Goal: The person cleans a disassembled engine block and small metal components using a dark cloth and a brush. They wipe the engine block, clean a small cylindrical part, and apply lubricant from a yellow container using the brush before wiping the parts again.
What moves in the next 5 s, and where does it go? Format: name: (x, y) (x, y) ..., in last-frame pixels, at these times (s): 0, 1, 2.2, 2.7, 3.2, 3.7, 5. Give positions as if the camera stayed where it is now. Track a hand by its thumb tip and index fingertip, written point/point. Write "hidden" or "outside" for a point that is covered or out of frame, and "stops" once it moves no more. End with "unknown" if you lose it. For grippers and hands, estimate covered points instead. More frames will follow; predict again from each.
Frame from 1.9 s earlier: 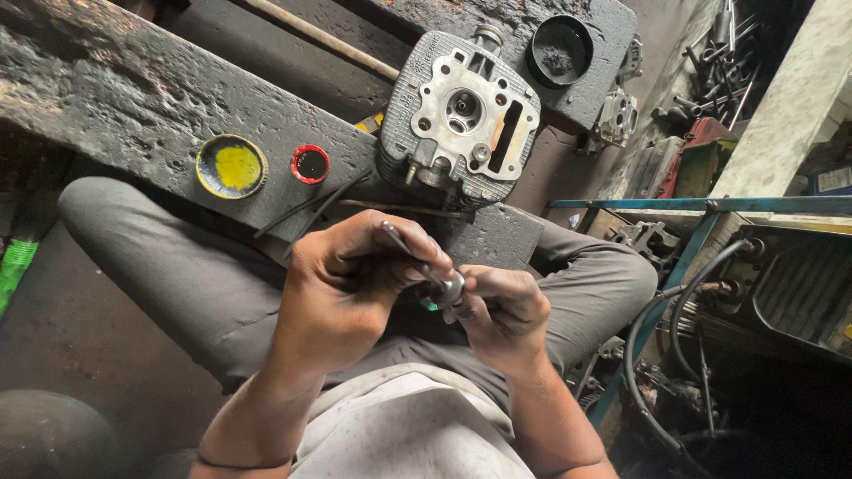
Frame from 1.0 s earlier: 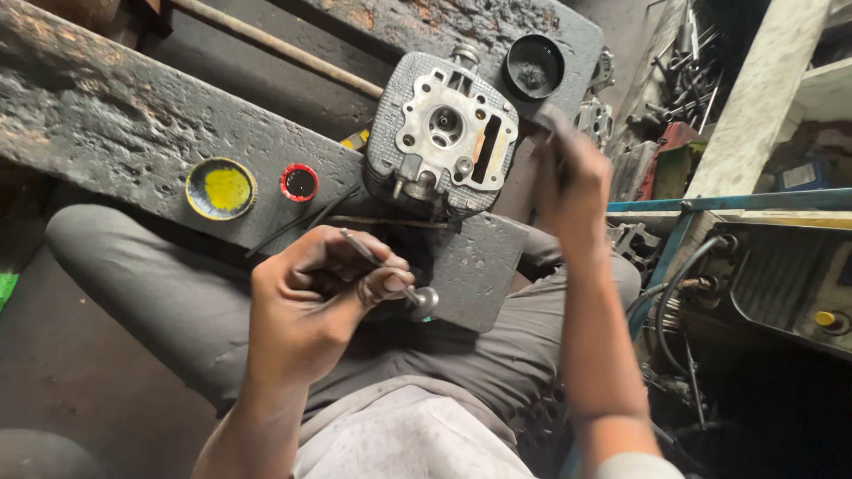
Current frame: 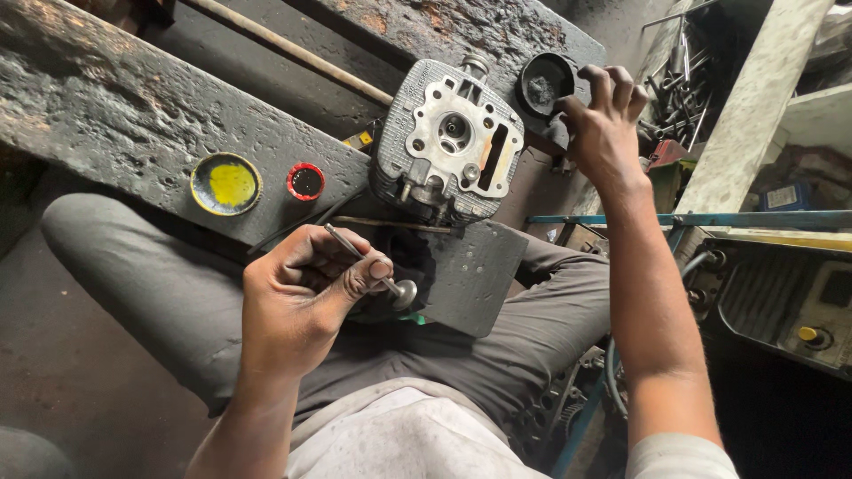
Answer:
metal engine valve: (374, 267) (374, 264) (445, 259) (408, 270) (414, 263) (417, 258) (450, 280)
left hand: (378, 265)/(368, 253) (379, 260)/(368, 250) (446, 260)/(435, 242) (415, 269)/(402, 253) (421, 262)/(409, 246) (423, 258)/(410, 245) (458, 282)/(450, 268)
right hand: (565, 122)/(560, 112) (560, 182)/(555, 113) (547, 294)/(518, 248) (556, 134)/(561, 98) (549, 145)/(549, 114) (535, 146)/(541, 111) (484, 319)/(485, 280)

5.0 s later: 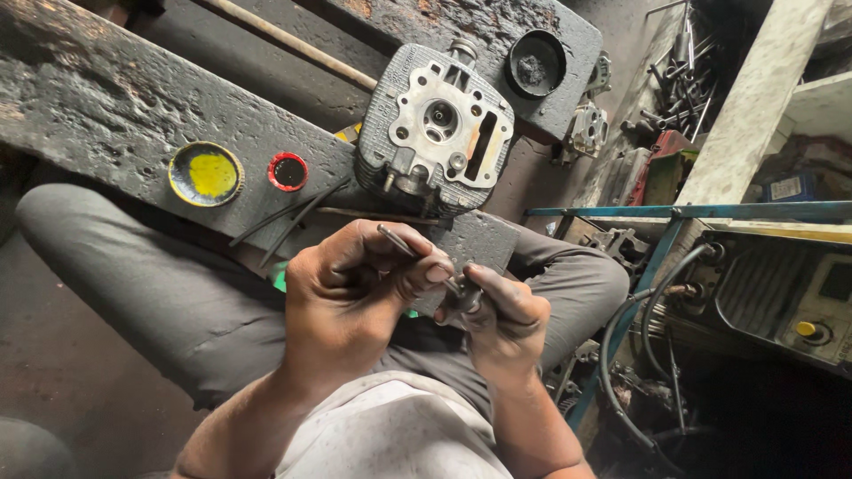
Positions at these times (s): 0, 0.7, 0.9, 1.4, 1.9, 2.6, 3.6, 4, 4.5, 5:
metal engine valve: (431, 269) (419, 270) (417, 267) (282, 224) (301, 223) (313, 220) (400, 273) (401, 272) (400, 279) (393, 271)
left hand: (436, 271)/(427, 255) (429, 268)/(414, 248) (413, 271)/(413, 251) (284, 220)/(272, 198) (302, 219)/(294, 199) (316, 215)/(310, 199) (388, 272)/(399, 259) (404, 272)/(399, 256) (397, 275)/(399, 264) (390, 272)/(387, 262)
right hand: (468, 310)/(470, 270) (460, 315)/(468, 284) (449, 302)/(452, 265) (386, 269)/(381, 239) (394, 274)/(414, 242) (409, 269)/(417, 266) (432, 302)/(417, 275) (442, 313)/(446, 282) (439, 308)/(428, 280) (434, 306)/(436, 273)

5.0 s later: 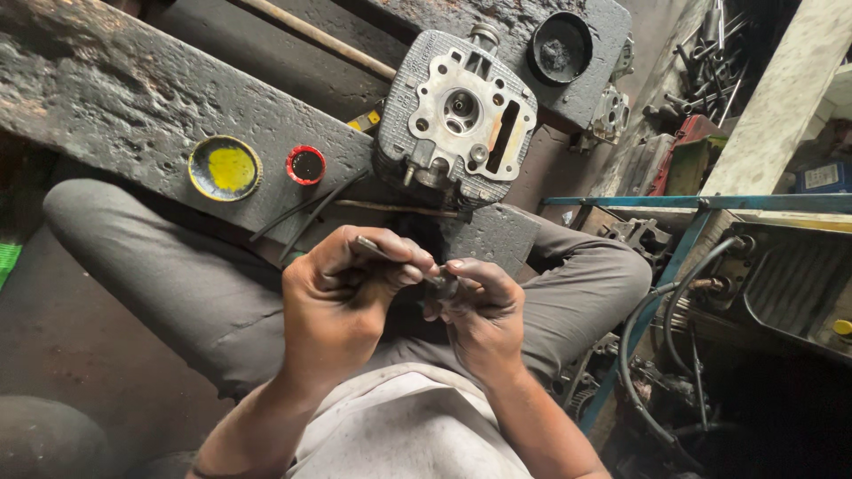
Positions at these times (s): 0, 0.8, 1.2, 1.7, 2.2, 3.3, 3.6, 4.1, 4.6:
metal engine valve: (410, 266) (442, 254) (473, 228) (484, 95) (465, 106) stops
thin valve lapping stick: (399, 208) (399, 208) (399, 208) (399, 208) (399, 208) (399, 208) (399, 208) (414, 230) (412, 246)
dark cloth: (423, 233) (423, 233) (423, 233) (423, 233) (423, 233) (423, 233) (421, 245) (453, 261) (451, 278)
left hand: (407, 267)/(405, 258) (427, 278)/(427, 264) (435, 272)/(429, 256) (344, 217)/(328, 209) (328, 205)/(320, 203) (297, 183)/(278, 169) (347, 225)/(333, 205) (389, 254)/(388, 228) (376, 261)/(396, 242)
right hand: (451, 301)/(453, 267) (478, 275)/(502, 207) (496, 238)/(569, 168) (494, 89)/(529, 46) (471, 97)/(502, 54) (428, 278)/(434, 234) (438, 274)/(443, 263) (480, 293)/(509, 283) (467, 302)/(469, 282)

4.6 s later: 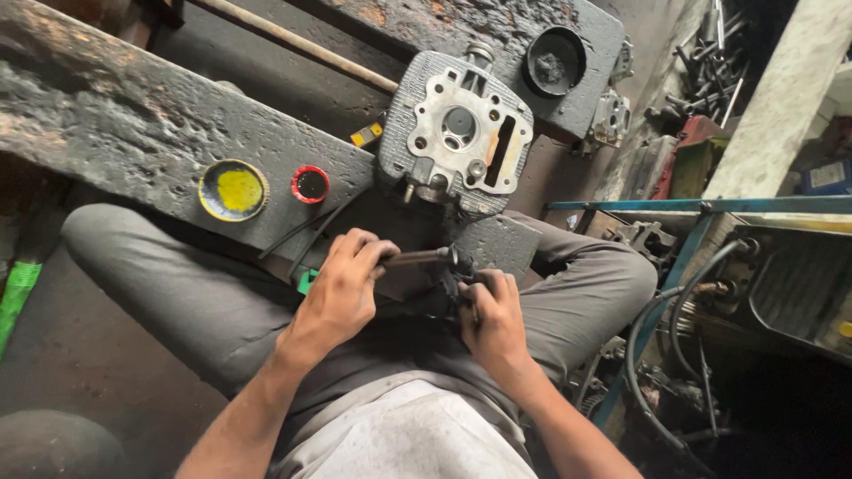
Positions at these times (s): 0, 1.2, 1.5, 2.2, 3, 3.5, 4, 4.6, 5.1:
thin valve lapping stick: (410, 257) (685, 256) (680, 248) (667, 250) (479, 120) (448, 97) (454, 102) (462, 115) (468, 127)
dark cloth: (450, 286) (462, 260) (467, 270) (461, 265) (450, 262) (442, 250) (442, 252) (419, 274) (419, 274)
left hand: (375, 272)/(395, 252) (486, 298)/(485, 276) (485, 293)/(483, 274) (480, 294)/(480, 272) (470, 296)/(465, 282) (469, 287)/(471, 274) (473, 296)/(470, 271) (372, 181)/(335, 154) (513, 121)/(491, 42)
right hand: (467, 309)/(469, 289) (771, 246)/(743, 245) (768, 240)/(733, 245) (702, 222)/(688, 261) (534, 76)/(536, 125) (478, 68)/(500, 126) (505, 74)/(508, 132) (535, 89)/(503, 128) (545, 48)/outside

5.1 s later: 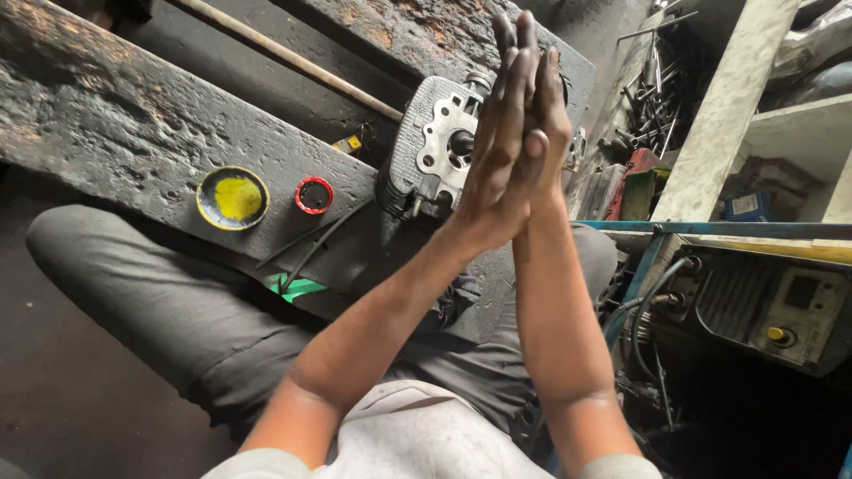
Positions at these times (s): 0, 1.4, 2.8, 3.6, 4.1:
metal engine valve: (462, 142) (465, 138) (153, 259) (203, 260) (209, 260)
thin valve lapping stick: (486, 144) (507, 144) (404, 246) stops
dark cloth: (459, 294) (445, 274) (422, 278) stops
left hand: (530, 142)/(511, 69) (447, 305)/(455, 273) (105, 257)/(103, 244) (154, 260)/(134, 261) (159, 258)/(142, 257)
right hand: (557, 79)/(522, 30) (501, 147)/(509, 134) (426, 264)/(436, 259) (258, 230)/(244, 206) (266, 228)/(249, 210)

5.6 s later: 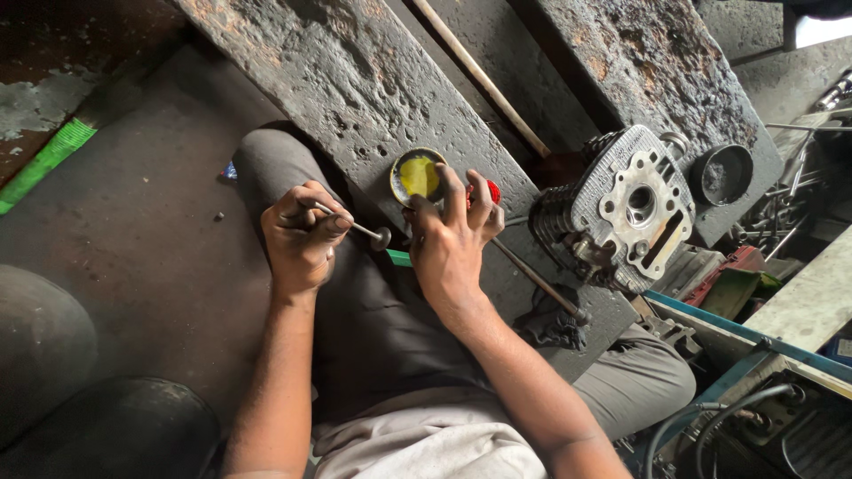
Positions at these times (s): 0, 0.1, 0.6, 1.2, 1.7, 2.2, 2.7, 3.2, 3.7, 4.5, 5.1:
metal engine valve: (353, 225) (354, 225) (347, 219) (588, 336) (648, 389) (654, 407) (604, 383) (624, 400) (668, 419) (650, 397) (636, 389)
left hand: (352, 220)/(336, 211) (352, 220)/(336, 211) (327, 203)/(325, 196) (582, 341)/(595, 313) (627, 386)/(663, 396) (639, 397)/(663, 412) (634, 406)/(679, 424) (639, 407)/(678, 423) (646, 403)/(690, 426) (624, 388)/(670, 406) (615, 381)/(654, 394)
right hand: (422, 224)/(416, 200) (422, 224)/(418, 206) (440, 251)/(454, 197) (548, 431)/(632, 333) (533, 422)/(628, 363) (548, 414)/(620, 383) (551, 401)/(650, 386) (584, 412)/(671, 420) (583, 403)/(663, 395) (580, 393)/(661, 376) (591, 380)/(678, 412)

